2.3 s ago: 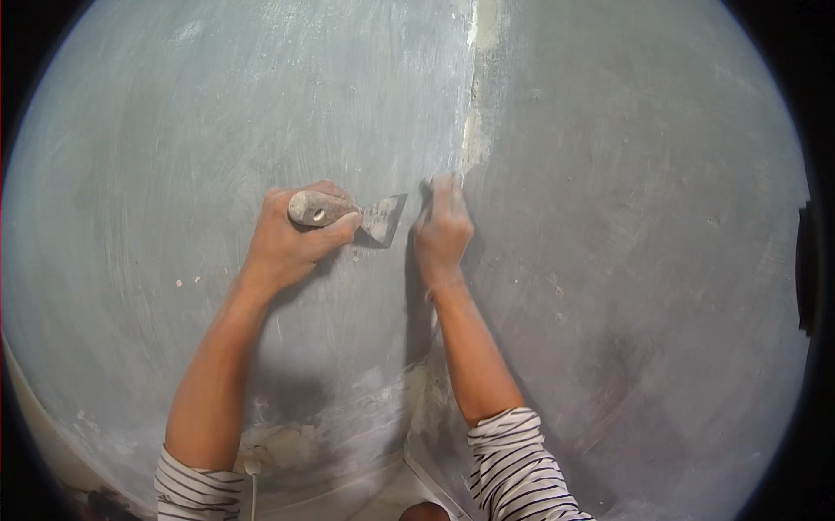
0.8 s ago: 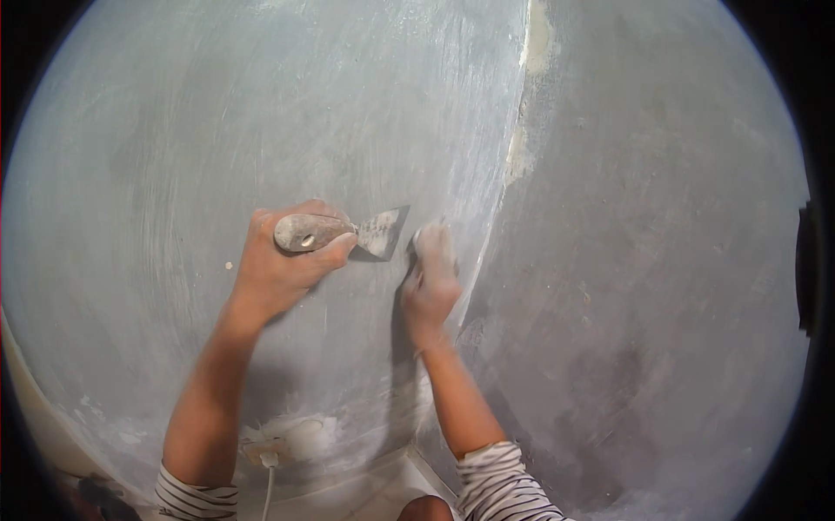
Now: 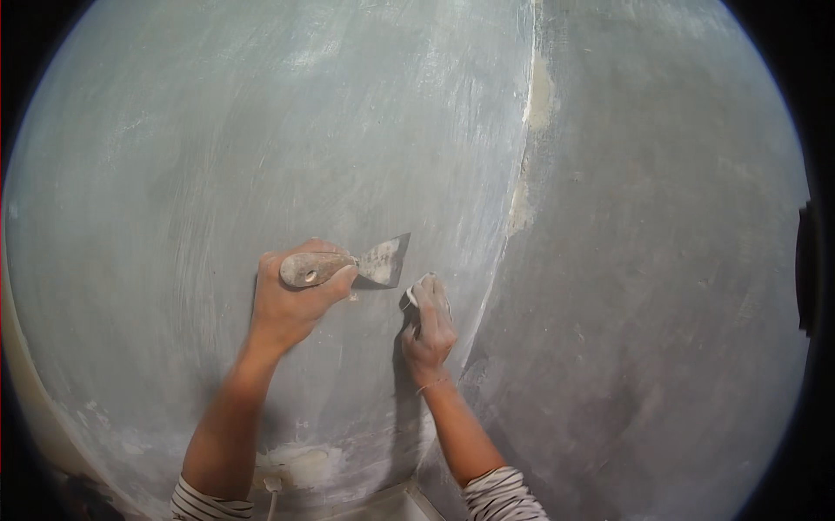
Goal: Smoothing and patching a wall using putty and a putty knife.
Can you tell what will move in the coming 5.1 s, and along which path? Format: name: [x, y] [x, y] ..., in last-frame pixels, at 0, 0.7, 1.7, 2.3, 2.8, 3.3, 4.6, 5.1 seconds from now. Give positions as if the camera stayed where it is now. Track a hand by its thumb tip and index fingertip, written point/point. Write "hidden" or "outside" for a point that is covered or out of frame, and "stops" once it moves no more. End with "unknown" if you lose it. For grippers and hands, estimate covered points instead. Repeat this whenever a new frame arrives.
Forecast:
putty knife with wooden handle: [348, 266] [348, 258] [367, 256] [387, 251] [396, 234] [422, 195] [438, 223] [448, 222]
folded piece of sandpaper: [424, 294] [423, 283] [425, 315] [462, 244] [459, 239] [502, 100] [464, 278] [468, 265]
left hand: [351, 275]/[346, 270] [352, 263]/[348, 263] [369, 261]/[364, 260] [390, 255]/[383, 255] [399, 239]/[391, 241] [430, 197]/[415, 201] [444, 222]/[433, 224] [451, 223]/[440, 226]
right hand: [428, 299]/[423, 271] [433, 285]/[432, 255] [423, 325]/[422, 289] [457, 266]/[460, 229] [457, 255]/[458, 222] [498, 112]/[492, 96] [465, 281]/[469, 251] [461, 276]/[466, 244]

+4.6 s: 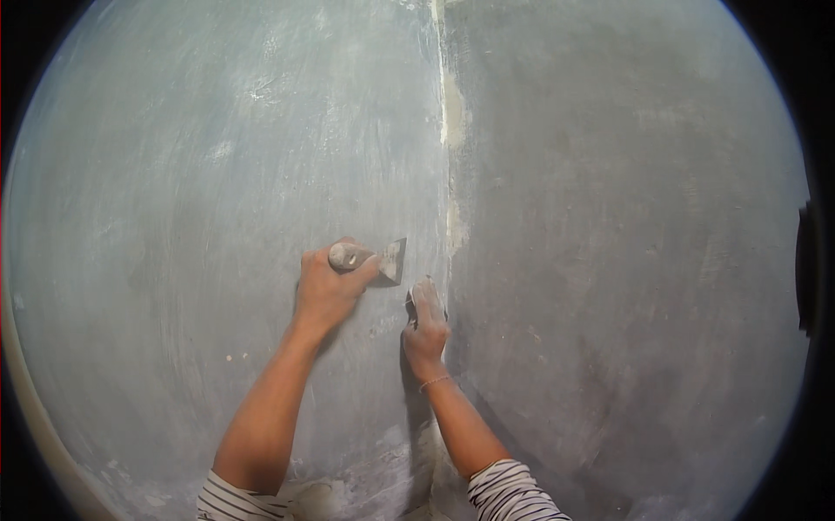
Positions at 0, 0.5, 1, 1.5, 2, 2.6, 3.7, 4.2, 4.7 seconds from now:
putty knife with wooden handle: [370, 259] [380, 255] [389, 260] [388, 265] [301, 501] outside outside outside outside
folded piece of sandpaper: [423, 301] [424, 288] [434, 268] [434, 289] [417, 476] hidden outside outside outside
left hand: [375, 258]/[367, 261] [382, 257]/[374, 261] [391, 260]/[382, 263] [391, 266]/[384, 268] [296, 511]/[293, 504] outside outside outside outside
right hand: [425, 303]/[422, 275] [420, 300]/[417, 269] [426, 285]/[429, 259] [428, 305]/[429, 280] [415, 465]/[413, 463] outside outside outside outside

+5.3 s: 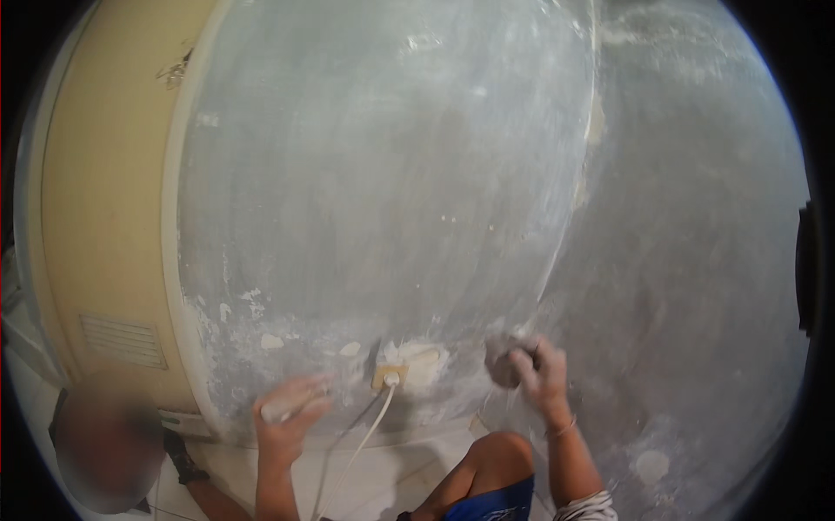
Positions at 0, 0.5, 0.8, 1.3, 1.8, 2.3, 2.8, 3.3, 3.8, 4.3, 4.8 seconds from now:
putty knife with wooden handle: [298, 402] [423, 324] [419, 325] [480, 257] [429, 129] [380, 119] [428, 46] [414, 61] [417, 60] stops
folded piece of sandpaper: [510, 361] [529, 329] [507, 325] [533, 260] [506, 212] [485, 187] [474, 92] [472, 108] [480, 65] [480, 97] [483, 92]
left hand: [328, 405]/[323, 386] [421, 336]/[411, 310] [420, 336]/[418, 319] [476, 262]/[475, 246] [433, 125]/[421, 109] [379, 114]/[365, 101] [431, 48]/[429, 40] [416, 63]/[416, 58] [422, 61]/[421, 56] stops
right hand: [513, 354]/[516, 351] [536, 330]/[534, 323] [515, 324]/[513, 315] [531, 268]/[529, 252] [500, 227]/[503, 208] [452, 206]/[469, 179] [438, 102]/[475, 77] [448, 115]/[472, 91] [463, 82]/[473, 65] [464, 102]/[473, 83] [459, 98]/[473, 78]

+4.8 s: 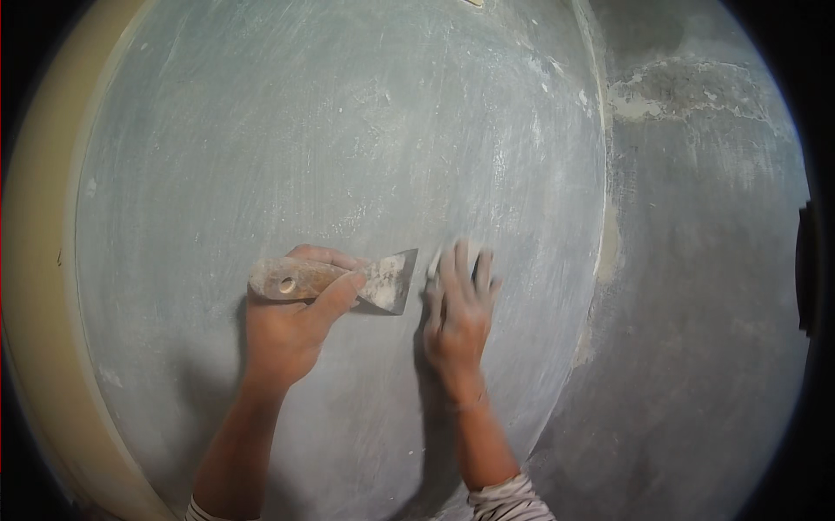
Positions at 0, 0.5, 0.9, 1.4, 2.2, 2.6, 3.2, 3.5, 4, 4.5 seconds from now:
putty knife with wooden handle: [344, 281] [351, 280] [344, 272] [359, 270] [350, 208] [351, 199] [352, 202] [357, 197] [340, 214] [330, 259]
folded piece of sandpaper: [459, 271] [456, 266] [446, 269] [456, 254] [453, 206] [458, 199] [477, 178] [481, 174] [418, 240] [535, 274]
left hand: [353, 279]/[351, 269] [357, 272]/[353, 266] [355, 266]/[353, 259] [367, 264]/[360, 254] [363, 199]/[356, 198] [364, 185]/[357, 187] [370, 193]/[363, 194] [378, 195]/[367, 197] [358, 204]/[353, 204] [338, 250]/[331, 249]
right hand: [424, 285]/[443, 247] [427, 290]/[440, 253] [423, 295]/[435, 257] [422, 285]/[444, 245] [405, 240]/[448, 190] [406, 220]/[455, 177] [431, 192]/[467, 163] [446, 190]/[469, 162] [413, 261]/[430, 222] [488, 284]/[504, 255]

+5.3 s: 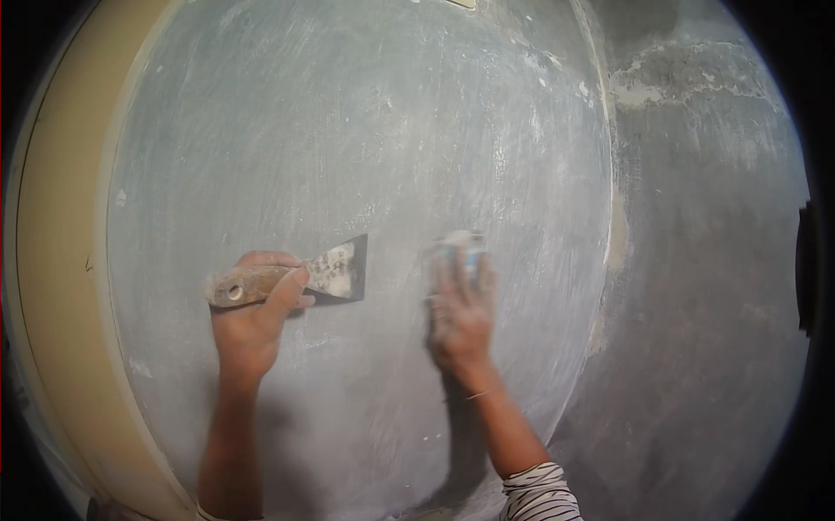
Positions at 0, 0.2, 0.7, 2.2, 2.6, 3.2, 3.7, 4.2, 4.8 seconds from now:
putty knife with wooden handle: [295, 277] [293, 279] [288, 291] [323, 286] [354, 296] [392, 291] [419, 287] [366, 281] [423, 289]
folded piece of sandpaper: [459, 258] [461, 263] [465, 267] [485, 262] [520, 270] [533, 289] [532, 288] [583, 282] [531, 285]
left hand: [299, 271]/[293, 266] [298, 272]/[295, 264] [284, 286]/[282, 278] [321, 282]/[316, 276] [353, 292]/[344, 285] [391, 285]/[385, 278] [414, 282]/[412, 279] [368, 275]/[368, 274] [405, 287]/[405, 284]
right hand: [438, 293]/[441, 256] [448, 292]/[470, 255] [435, 297]/[451, 261] [433, 285]/[486, 228] [459, 285]/[509, 239] [498, 287]/[546, 258] [500, 294]/[543, 253] [536, 277]/[571, 251] [507, 291]/[528, 254]

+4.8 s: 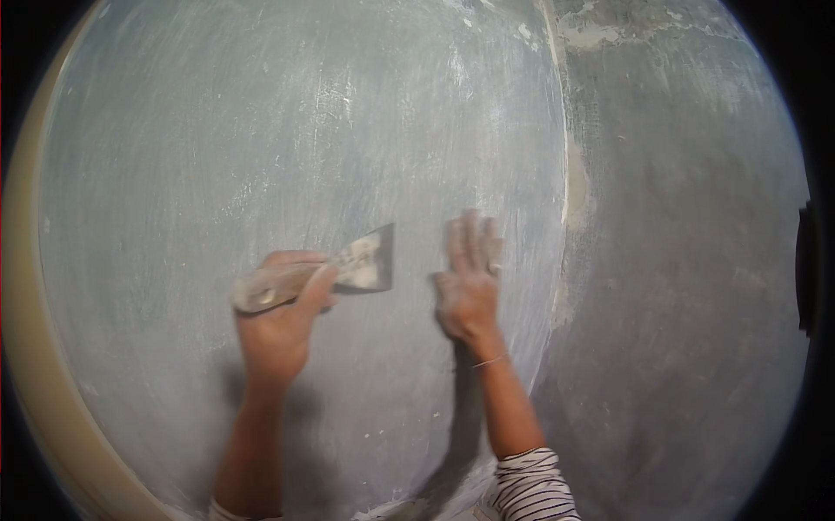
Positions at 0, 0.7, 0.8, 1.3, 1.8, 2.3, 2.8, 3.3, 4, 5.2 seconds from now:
putty knife with wooden handle: [324, 274] [288, 310] [282, 314] [263, 343] [231, 359] [189, 371] [150, 374] [186, 384] [169, 392] [205, 389]
folded piece of sandpaper: [476, 255] [447, 289] [464, 297] [493, 305] [366, 339] [355, 346] [423, 333] [338, 319] [299, 319] [392, 270]
left hand: [300, 274]/[302, 271] [281, 312]/[275, 303] [266, 315]/[261, 312] [272, 343]/[268, 338] [216, 361]/[205, 351] [179, 373]/[175, 365] [156, 372]/[150, 365] [179, 382]/[172, 371] [161, 392]/[156, 381] [202, 391]/[200, 391]
right hand: [449, 265]/[470, 219] [448, 294]/[481, 253] [445, 307]/[469, 261] [435, 316]/[466, 267] [344, 345]/[383, 292] [310, 370]/[343, 307] [357, 340]/[416, 292] [275, 350]/[323, 287] [245, 374]/[281, 303] [335, 344]/[361, 275]

